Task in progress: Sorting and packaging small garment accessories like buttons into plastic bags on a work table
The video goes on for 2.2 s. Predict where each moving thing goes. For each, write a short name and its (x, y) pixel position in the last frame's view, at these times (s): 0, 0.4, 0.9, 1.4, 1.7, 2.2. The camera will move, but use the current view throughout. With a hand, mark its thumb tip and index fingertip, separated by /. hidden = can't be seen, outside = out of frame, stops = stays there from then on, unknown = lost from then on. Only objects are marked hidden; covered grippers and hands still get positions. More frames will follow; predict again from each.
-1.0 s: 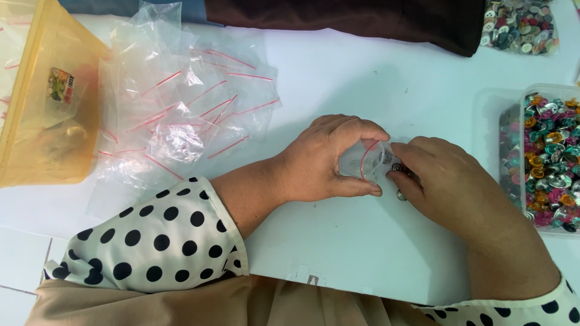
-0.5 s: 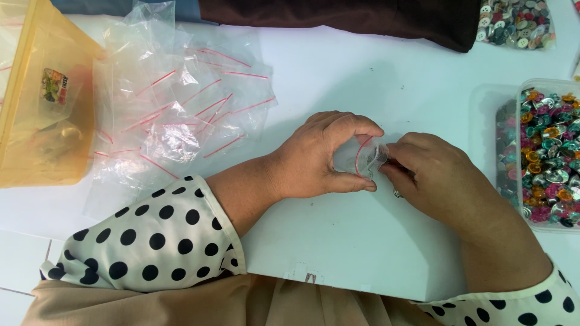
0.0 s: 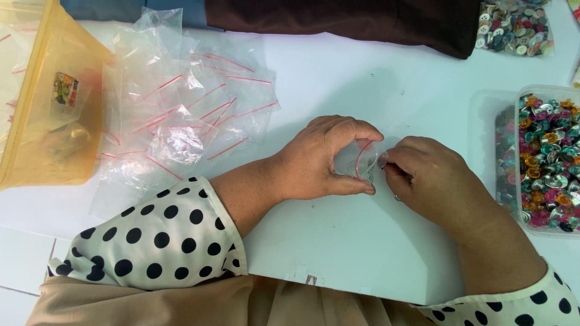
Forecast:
small clear zip bag with red seal: (357, 160) (356, 159) (354, 151) (363, 183) (347, 297) (351, 311)
silver round button: (382, 163) (399, 162) (364, 164) hidden hidden hidden
silver round button: hidden hidden hidden hidden (398, 180) outside
left hand: (370, 192)/(378, 141) (373, 197)/(379, 140) (371, 186)/(374, 126) (382, 227)/(387, 159) outside/(368, 273) outside/(371, 291)
right hand: (391, 165)/(387, 165) (408, 162)/(408, 161) (401, 170)/(398, 146) (407, 179)/(397, 177) (408, 184)/(400, 176) outside

